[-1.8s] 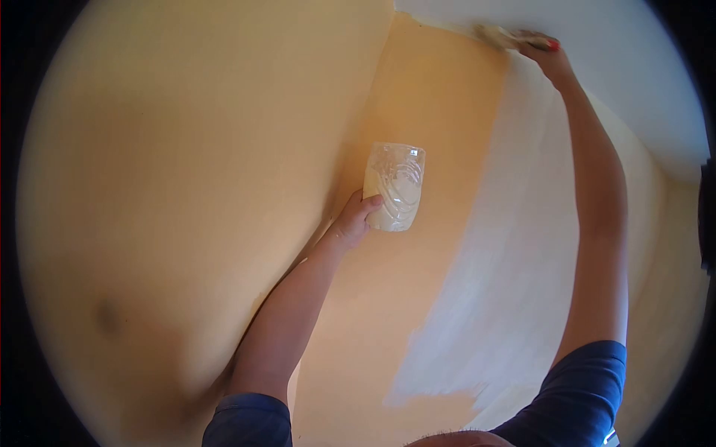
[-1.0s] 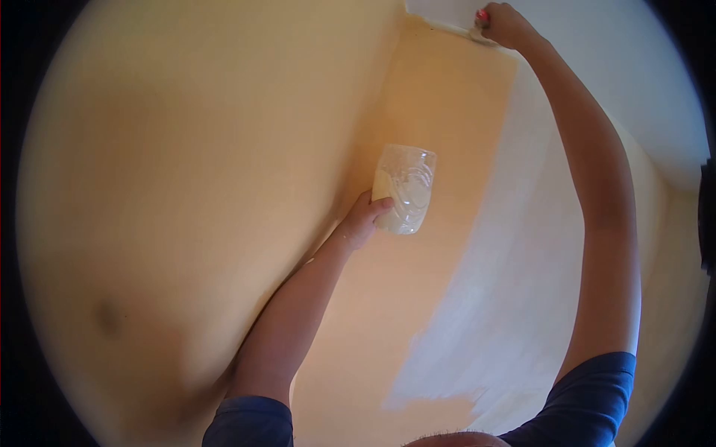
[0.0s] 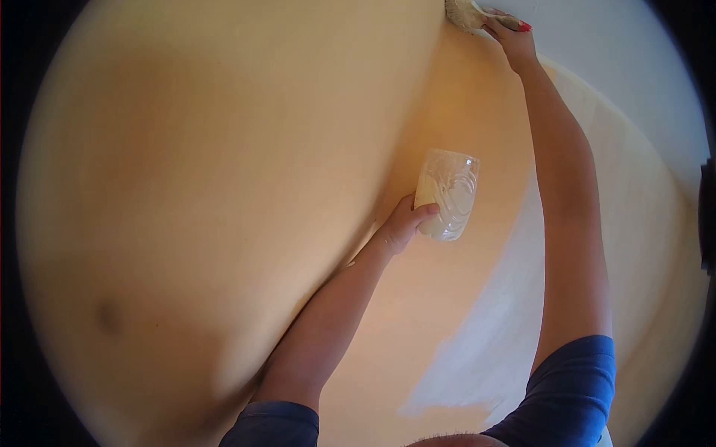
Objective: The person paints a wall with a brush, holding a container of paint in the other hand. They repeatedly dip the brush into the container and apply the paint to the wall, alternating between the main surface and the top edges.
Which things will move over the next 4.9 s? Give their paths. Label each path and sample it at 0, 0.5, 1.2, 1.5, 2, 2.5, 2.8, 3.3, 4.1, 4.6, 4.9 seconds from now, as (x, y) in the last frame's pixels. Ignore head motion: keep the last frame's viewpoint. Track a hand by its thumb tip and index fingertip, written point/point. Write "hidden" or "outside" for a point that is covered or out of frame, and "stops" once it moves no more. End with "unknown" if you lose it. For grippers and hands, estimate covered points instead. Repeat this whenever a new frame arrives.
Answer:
paintbrush with red-tipped handle: (483, 17) (488, 20) (475, 19) (459, 13) (459, 17) (459, 13) (456, 25) (455, 28) (470, 21) (480, 28) (545, 54)
right hand: (490, 17)/(488, 11) (490, 23)/(491, 16) (480, 20)/(479, 14) (460, 14)/(462, 5) (466, 18)/(464, 10) (458, 19)/(460, 16) (460, 27)/(461, 26) (458, 31)/(458, 31) (473, 22)/(471, 23) (487, 32)/(486, 30) (550, 57)/(545, 49)

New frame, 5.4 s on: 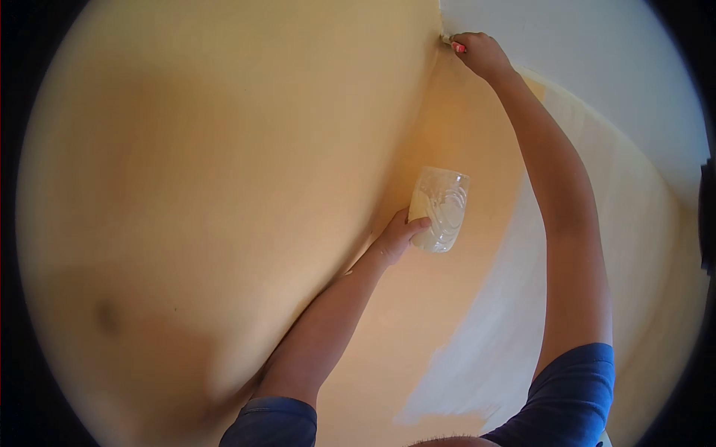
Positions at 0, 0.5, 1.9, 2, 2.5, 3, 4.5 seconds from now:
clear plastic paint container: (440, 209) (438, 209) (437, 209) (436, 209) (427, 211) (418, 219) (417, 219)
paintbrush with red-tipped handle: (453, 44) (446, 48) (549, 100) (548, 96) (527, 90) (528, 82) (529, 63)
left hand: (428, 220)/(433, 209) (429, 221)/(433, 209) (422, 218)/(432, 207) (423, 218)/(431, 208) (414, 223)/(423, 216) (404, 230)/(414, 219) (401, 228)/(413, 219)
right hand: (455, 45)/(453, 42) (447, 46)/(444, 46) (550, 102)/(546, 93) (551, 94)/(548, 87) (528, 94)/(532, 93) (530, 80)/(529, 71) (527, 61)/(526, 56)

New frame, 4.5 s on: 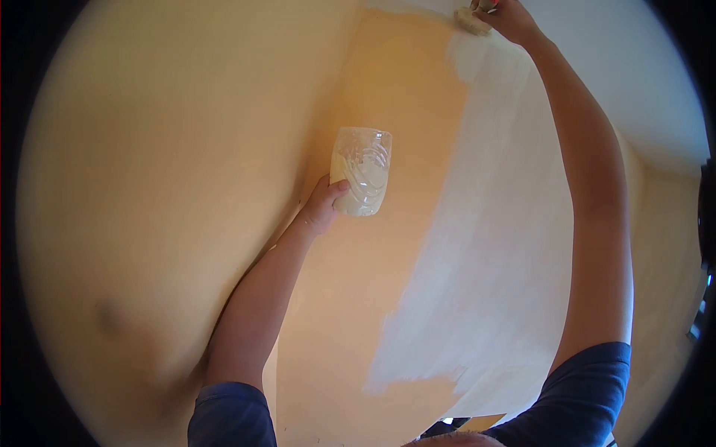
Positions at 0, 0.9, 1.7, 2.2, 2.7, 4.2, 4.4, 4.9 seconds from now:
paintbrush with red-tipped handle: (478, 13) (480, 17) (408, 0) (471, 39) (473, 101) (463, 121) (466, 127) (464, 84)
right hand: (476, 11)/(476, 6) (482, 21)/(480, 16) (411, 6)/outside (477, 42)/(473, 31) (476, 112)/(471, 100) (466, 131)/(461, 118) (466, 136)/(461, 124) (468, 91)/(464, 80)

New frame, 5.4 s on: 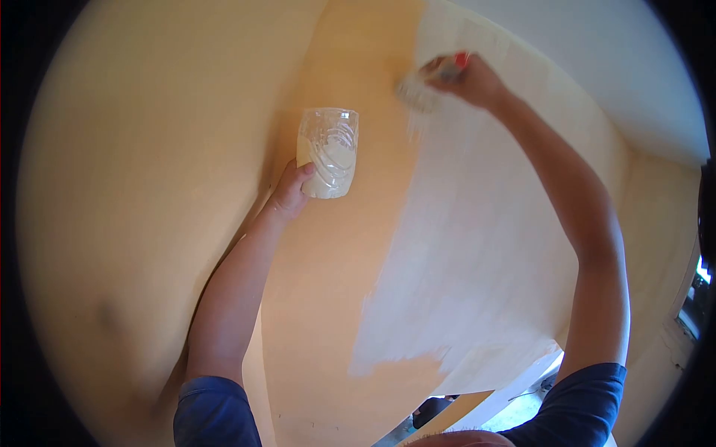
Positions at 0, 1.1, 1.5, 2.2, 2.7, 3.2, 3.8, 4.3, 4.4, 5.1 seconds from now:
paintbrush with red-tipped handle: (431, 80) (434, 35) (417, 150) (413, 202) (433, 147) (422, 152) (391, 240) (418, 112) (396, 207) (439, 21)
right hand: (432, 83)/(429, 71) (436, 41)/(432, 30) (416, 160)/(412, 145) (415, 211)/(411, 200) (435, 154)/(432, 137) (421, 158)/(423, 146) (395, 248)/(389, 239) (429, 126)/(417, 112) (407, 207)/(397, 195) (440, 23)/(438, 16)

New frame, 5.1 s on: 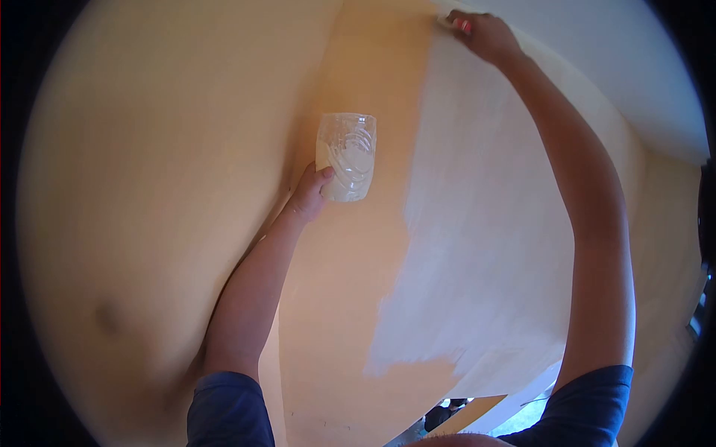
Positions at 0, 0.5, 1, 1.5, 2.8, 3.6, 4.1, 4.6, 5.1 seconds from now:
clear plastic paint container: (347, 156) (347, 157) (347, 155) (346, 154) (343, 156) (343, 166) (340, 184) (343, 157) (343, 158)
paintbrush with red-tipped handle: (453, 25) (460, 25) (463, 57) (413, 226) (437, 169) (412, 217) (409, 208) (428, 215) (439, 84)
left hand: (329, 169)/(344, 157) (330, 169)/(344, 156) (330, 168)/(345, 155) (328, 164)/(343, 154) (325, 168)/(341, 154) (326, 162)/(343, 151) (316, 156)/(329, 146) (323, 170)/(339, 158) (325, 172)/(340, 158)
right hand: (454, 26)/(452, 19) (463, 27)/(459, 18) (466, 65)/(463, 50) (418, 235)/(406, 225) (437, 173)/(434, 160) (414, 230)/(407, 217) (412, 215)/(408, 200) (428, 219)/(422, 209) (445, 94)/(436, 82)

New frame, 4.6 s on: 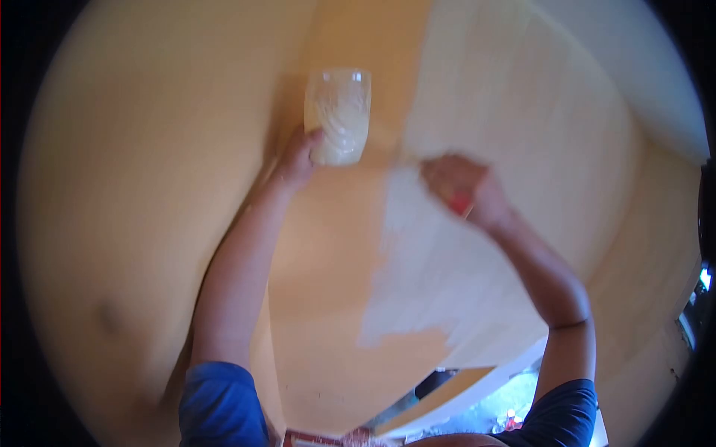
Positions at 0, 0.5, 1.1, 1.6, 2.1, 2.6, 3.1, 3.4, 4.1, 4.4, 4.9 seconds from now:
clear plastic paint container: (338, 116) (339, 117) (339, 114) (319, 128) (308, 228) (353, 390) (376, 422) (381, 429) (376, 440) stops
paintbrush with red-tipped handle: (434, 179) (445, 43) (443, 58) (406, 386) (416, 433) (419, 434) (434, 424) (457, 418) (439, 446) (443, 445) outside
left hand: (317, 130)/(333, 118) (320, 131)/(335, 118) (317, 130)/(336, 117) (301, 116)/(316, 102) (304, 265)/(296, 223) (356, 423)/(347, 370) (372, 442)/(368, 399) outside/(373, 407) outside/(373, 419) outside/(366, 418) outside/(375, 420)
right hand: (433, 183)/(427, 173) (452, 54)/(443, 40) (448, 68)/(441, 51) (403, 389)/(406, 382) (419, 431)/(418, 430) (429, 431)/(427, 430) (447, 426)/(445, 421) (476, 426)/(476, 413) outside/(436, 443) outside/(448, 442) outside/(407, 445)

